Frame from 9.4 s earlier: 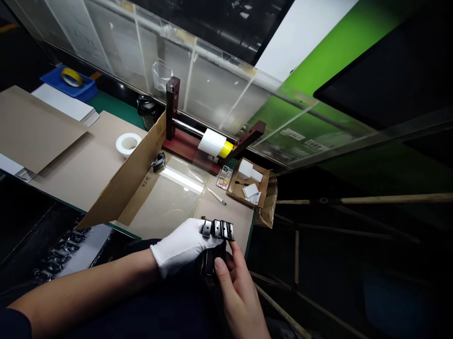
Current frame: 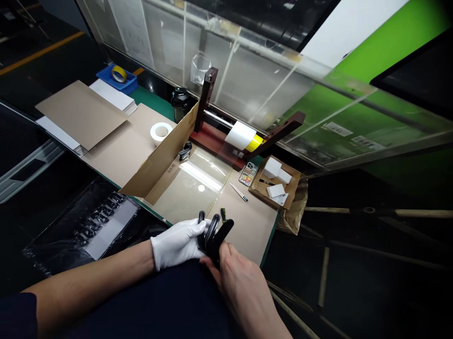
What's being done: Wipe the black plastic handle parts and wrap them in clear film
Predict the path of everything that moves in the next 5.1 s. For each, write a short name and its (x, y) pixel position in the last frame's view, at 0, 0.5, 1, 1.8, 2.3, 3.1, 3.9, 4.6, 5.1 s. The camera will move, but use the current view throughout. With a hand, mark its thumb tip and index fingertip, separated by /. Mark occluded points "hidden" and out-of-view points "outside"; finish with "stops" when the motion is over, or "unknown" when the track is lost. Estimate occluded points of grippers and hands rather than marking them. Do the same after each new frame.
black plastic handle: (202, 226) (207, 218) (213, 220) (232, 242) (235, 243) (218, 226) (203, 250) (211, 226) (207, 218)
black plastic handle: (212, 232) (214, 222) (218, 226) (233, 255) (240, 254) (222, 228) (216, 249) (228, 239) (228, 239)
black plastic handle: (219, 239) (219, 233) (222, 237) (233, 279) (236, 281) (221, 239) (242, 233) stops
white wiping sponge: (276, 191) (276, 191) (276, 191) (276, 191) (276, 191) (276, 191) (276, 191) (277, 191) (268, 200)
left hand: (212, 220)/(216, 227) (219, 223)/(223, 228) (222, 247)/(233, 244) (233, 279)/(248, 279) (230, 276)/(252, 281) (229, 236)/(232, 232) (206, 241)/(210, 249) (213, 224)/(205, 226) (210, 221)/(204, 223)
right hand: (206, 256)/(220, 258) (205, 253)/(221, 249) (235, 231)/(230, 253) (251, 244)/(253, 292) (252, 239)/(247, 280) (226, 253)/(229, 242) (213, 260)/(215, 253) (282, 191)/(284, 193) (257, 200)/(265, 193)

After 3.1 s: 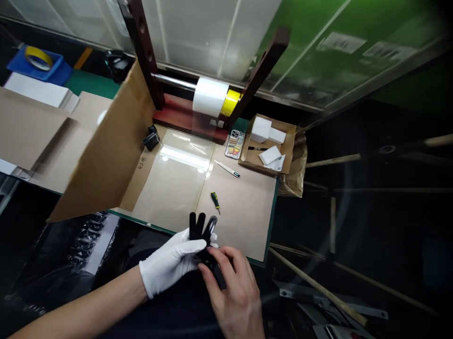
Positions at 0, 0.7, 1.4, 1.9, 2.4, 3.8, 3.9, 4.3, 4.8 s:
black plastic handle: (193, 229) (194, 250) (202, 216) (193, 210) (181, 235) (176, 231) (172, 239) (171, 236) (171, 233)
black plastic handle: (200, 229) (209, 243) (223, 226) stops
black plastic handle: (209, 235) (239, 213) stops
white wiping sponge: (270, 155) (270, 155) (271, 155) (259, 170) (190, 222) (195, 219) (184, 232) (193, 223) (190, 221)
left hand: (206, 241)/(213, 231) (195, 239)/(200, 248) (203, 214)/(194, 219) (197, 213)/(190, 217) (189, 226)/(191, 232) (182, 237)/(175, 240) (186, 238)/(183, 239) unknown
right hand: (207, 265)/(209, 248) (207, 259)/(209, 249) (276, 153)/(279, 155) (244, 175)/(254, 164) (182, 232)/(175, 223) (185, 225)/(182, 215) (183, 232)/(180, 220) (190, 225)/(183, 215) (190, 221)/(184, 212)

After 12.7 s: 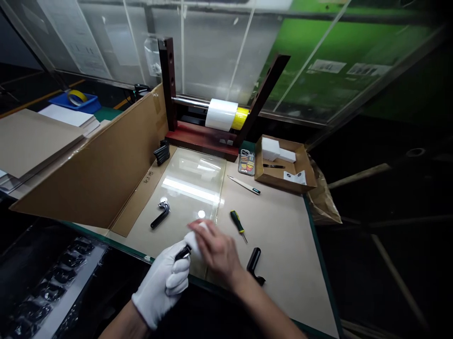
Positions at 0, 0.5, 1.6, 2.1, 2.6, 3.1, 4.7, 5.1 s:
black plastic handle: (191, 248) (179, 251) (189, 266) (187, 251) (182, 254) (186, 242) (160, 215) (160, 215)
black plastic handle: (253, 266) (253, 266) (253, 266) (253, 266) (253, 266) (253, 266) (195, 263) (198, 261)
white wiping sponge: (195, 240) (195, 244) (192, 253) (209, 231) (187, 255) (196, 275) (205, 288) (203, 245)
right hand: (205, 225)/(196, 216) (203, 233)/(195, 216) (201, 239)/(191, 230) (210, 230)/(203, 224) (197, 235)/(189, 230) (203, 253)/(213, 229) (199, 288)/(216, 254) (201, 248)/(190, 239)

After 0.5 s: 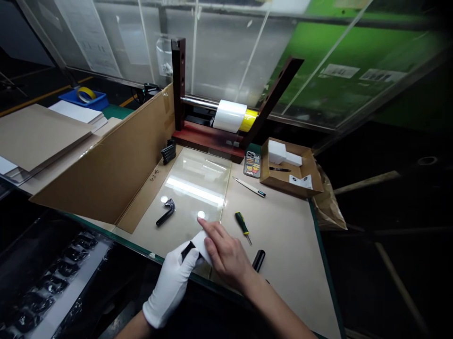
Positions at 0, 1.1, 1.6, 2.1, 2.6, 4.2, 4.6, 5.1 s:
black plastic handle: (188, 250) (198, 266) (196, 251) (188, 254) (194, 242) (167, 214) stops
black plastic handle: (258, 264) (258, 264) (258, 264) (258, 264) (258, 264) (203, 263) (204, 262) (196, 257)
white wiping sponge: (202, 245) (199, 254) (216, 233) (194, 255) (203, 276) (212, 290) (210, 246) (221, 221)
left hand: (201, 243)/(209, 238) (213, 272)/(215, 257) (208, 273)/(210, 257) (206, 246)/(202, 258) (188, 233)/(199, 220) (209, 262)/(214, 267) (208, 256)/(208, 259) (204, 268)/(189, 272)
right hand: (211, 234)/(203, 217) (208, 240)/(198, 230) (217, 232)/(210, 225) (205, 236)/(196, 230) (211, 254)/(221, 231) (205, 289)/(222, 256) (209, 249)/(197, 240) (219, 227)/(210, 218)

